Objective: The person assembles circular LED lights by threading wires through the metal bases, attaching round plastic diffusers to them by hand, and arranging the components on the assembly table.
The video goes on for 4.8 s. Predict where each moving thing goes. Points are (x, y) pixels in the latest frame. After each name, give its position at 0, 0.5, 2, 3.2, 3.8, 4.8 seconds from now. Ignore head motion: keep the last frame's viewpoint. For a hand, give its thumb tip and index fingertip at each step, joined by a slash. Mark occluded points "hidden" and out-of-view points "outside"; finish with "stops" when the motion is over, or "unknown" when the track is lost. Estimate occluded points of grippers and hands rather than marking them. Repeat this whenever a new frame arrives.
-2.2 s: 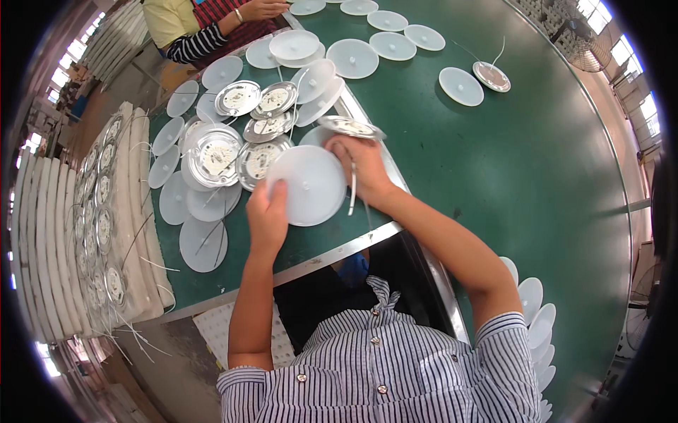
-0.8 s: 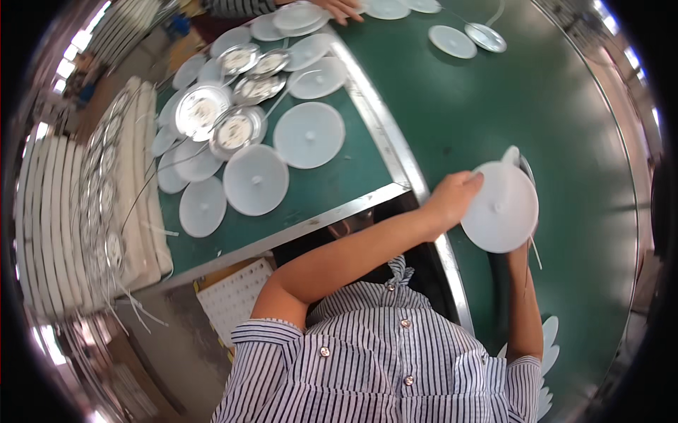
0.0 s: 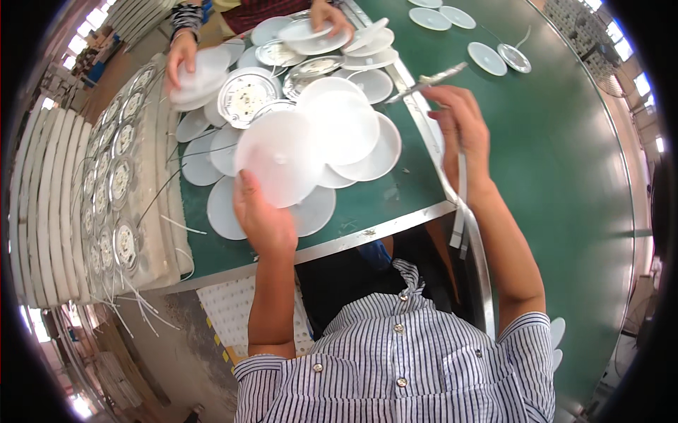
round metal LED base with wires: (427, 82) (487, 209) (486, 205) (433, 218) (443, 230) (448, 230)
round white plastic diffuser: (280, 159) (436, 210) (428, 209) hidden hidden hidden
left hand: (246, 170)/(259, 151) (415, 196)/(435, 190) (401, 177)/(441, 178) (391, 181)/(441, 185) (423, 177)/(465, 198) (413, 186)/(460, 190)
right hand: (442, 108)/(428, 92) (512, 181)/(492, 198) (486, 190)/(467, 177) (429, 225)/(440, 221) (450, 216)/(460, 216) (442, 246)/(454, 234)

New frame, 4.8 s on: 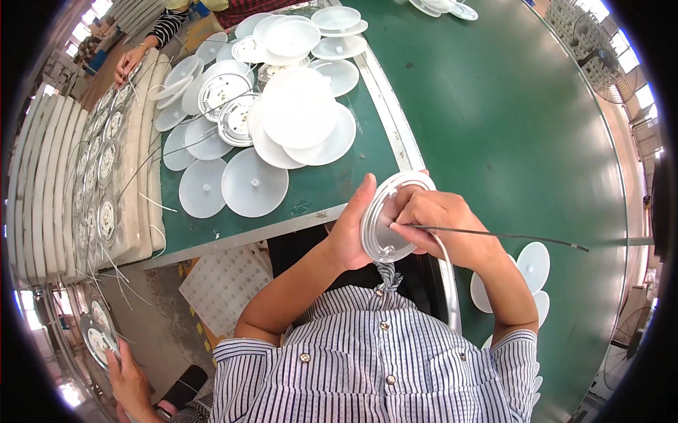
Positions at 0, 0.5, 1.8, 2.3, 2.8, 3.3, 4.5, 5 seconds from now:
round metal LED base with wires: (397, 216) (390, 205) (367, 179) (460, 109) (457, 81) stops
round metal LED base with wires: hidden hidden hidden (160, 152) (165, 143) (122, 141) (398, 192) (513, 184)
round white plastic diffuser: (488, 288) (488, 288) (488, 288) (488, 288) (488, 288) (488, 288) (488, 288) (470, 172)
left hand: (366, 170)/(425, 178) (359, 164)/(415, 162) (320, 144)/(385, 138) (367, 171)/(396, 172) (182, 146)/(167, 144) (135, 156)/(138, 159) (365, 178)/(377, 194) (463, 161)/(448, 140)
right hand: (400, 237)/(413, 224) (395, 210)/(407, 206) (430, 177)/(420, 171) (476, 117)/(470, 129) (469, 136)/(470, 136) (434, 174)/(436, 170) (395, 210)/(398, 180) (521, 180)/(506, 166)

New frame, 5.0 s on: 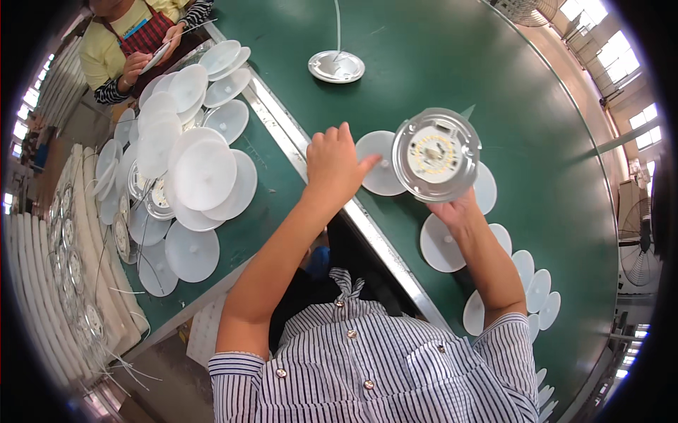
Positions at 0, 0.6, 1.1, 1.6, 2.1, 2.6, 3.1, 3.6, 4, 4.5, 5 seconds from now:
round metal LED base with wires: (435, 154) (419, 188) (386, 199) (314, 218) (318, 223) (321, 222) (312, 218) (312, 218) (313, 219) (408, 175) (327, 217)
round white plastic diffuser: (381, 163) (351, 195) (312, 214) hidden hidden hidden hidden hidden hidden (294, 213) (293, 217)
left hand: (376, 151)/(355, 136) (316, 181)/(359, 167) (263, 185)/(335, 172) (268, 197)/(322, 166) (275, 204)/(328, 172) (281, 200)/(340, 171) (274, 213)/(318, 168) (275, 204)/(318, 167) (277, 217)/(327, 172) (255, 195)/(326, 174) (276, 203)/(341, 183)
right hand: (445, 146)/(424, 138) (426, 169)/(402, 160) (393, 190)/(366, 176) (325, 227)/(333, 218) (327, 230)/(341, 222) (330, 231)/(341, 223) (324, 214)/(337, 213) (323, 217)/(337, 213) (328, 222)/(340, 215) (400, 174)/(380, 149) (342, 225)/(354, 218)

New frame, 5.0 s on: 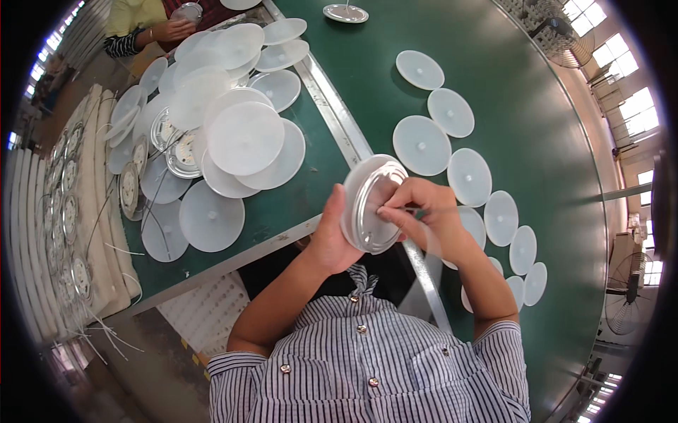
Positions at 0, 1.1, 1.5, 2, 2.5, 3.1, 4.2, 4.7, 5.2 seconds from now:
round metal LED base with wires: (379, 205) (375, 209) (374, 206) (373, 209) (369, 212) (368, 213) (360, 196) (355, 169) (496, 103)
round white plastic diffuser: (354, 197) (340, 203) (341, 197) (342, 190) hidden hidden hidden hidden hidden
round white plastic diffuser: (468, 229) (468, 229) (468, 229) (468, 229) (468, 229) (468, 229) (468, 229) (468, 229) (410, 137)
left hand: (329, 181)/(388, 176) (315, 193)/(384, 177) (316, 200)/(386, 174) (310, 187)/(387, 165) (308, 192)/(386, 171) (320, 201)/(388, 165) (313, 191)/(371, 149) (301, 149)/(364, 133) (397, 135)/(383, 108)
right hand: (384, 216)/(397, 211) (375, 225)/(389, 219) (376, 220)/(394, 214) (371, 230)/(384, 221) (372, 232)/(383, 223) (373, 231)/(385, 224) (365, 201)/(377, 200) (386, 192)/(403, 147) (496, 122)/(497, 127)

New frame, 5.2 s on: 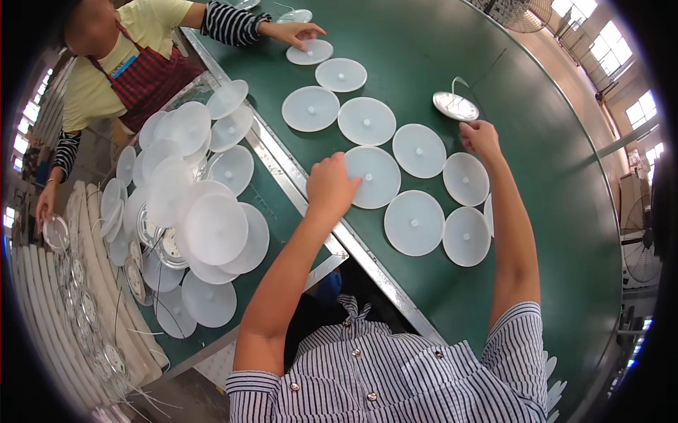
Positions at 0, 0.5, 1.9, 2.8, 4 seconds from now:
round metal LED base with wires: (456, 106) (362, 88) stops
round metal LED base with wires: (135, 278) (135, 278) (135, 278) (138, 285) (333, 238)
round white plastic diffuser: (367, 121) (367, 121) (325, 159) hidden hidden
round white plastic diffuser: (370, 177) (371, 126) (301, 221) (78, 339) (324, 302)
round white plastic diffuser: (466, 179) (470, 157) (362, 123) hidden hidden
left hand: (357, 177)/(337, 153) (359, 117)/(345, 112) (299, 191)/(285, 172) (83, 332)/(81, 322) (308, 261)/(308, 255)
right hand: (461, 125)/(463, 129) (477, 164)/(483, 151) (388, 132)/(395, 114) (155, 295)/(144, 298) (350, 279)/(363, 217)

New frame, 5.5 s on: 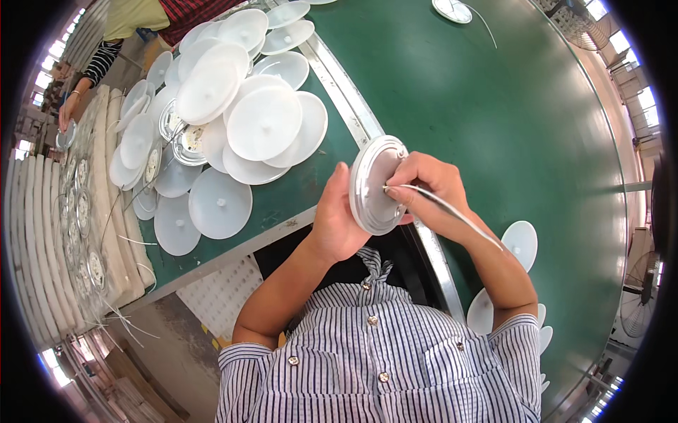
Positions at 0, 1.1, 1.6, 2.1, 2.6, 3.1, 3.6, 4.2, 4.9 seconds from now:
round metal LED base with wires: (380, 185) (376, 190) (381, 195) (381, 197) (382, 196) (378, 194) (379, 197) (361, 199) (436, 136)
round white plastic diffuser: (356, 184) hidden hidden hidden hidden hidden hidden hidden (169, 185)
left hand: (347, 165)/(393, 154) (324, 168)/(382, 138) (332, 175)/(391, 143) (332, 176)/(395, 146) (339, 176)/(401, 147) (333, 166)/(397, 141) (336, 171)/(400, 142) (316, 168)/(391, 151) (123, 199)/(166, 156)
right hand: (394, 192)/(396, 183) (389, 206)/(402, 199) (393, 217)/(402, 210) (393, 219)/(402, 210) (394, 218)/(406, 207) (388, 218)/(405, 208) (387, 219)/(404, 209) (373, 216)/(384, 207) (447, 134)/(452, 138)

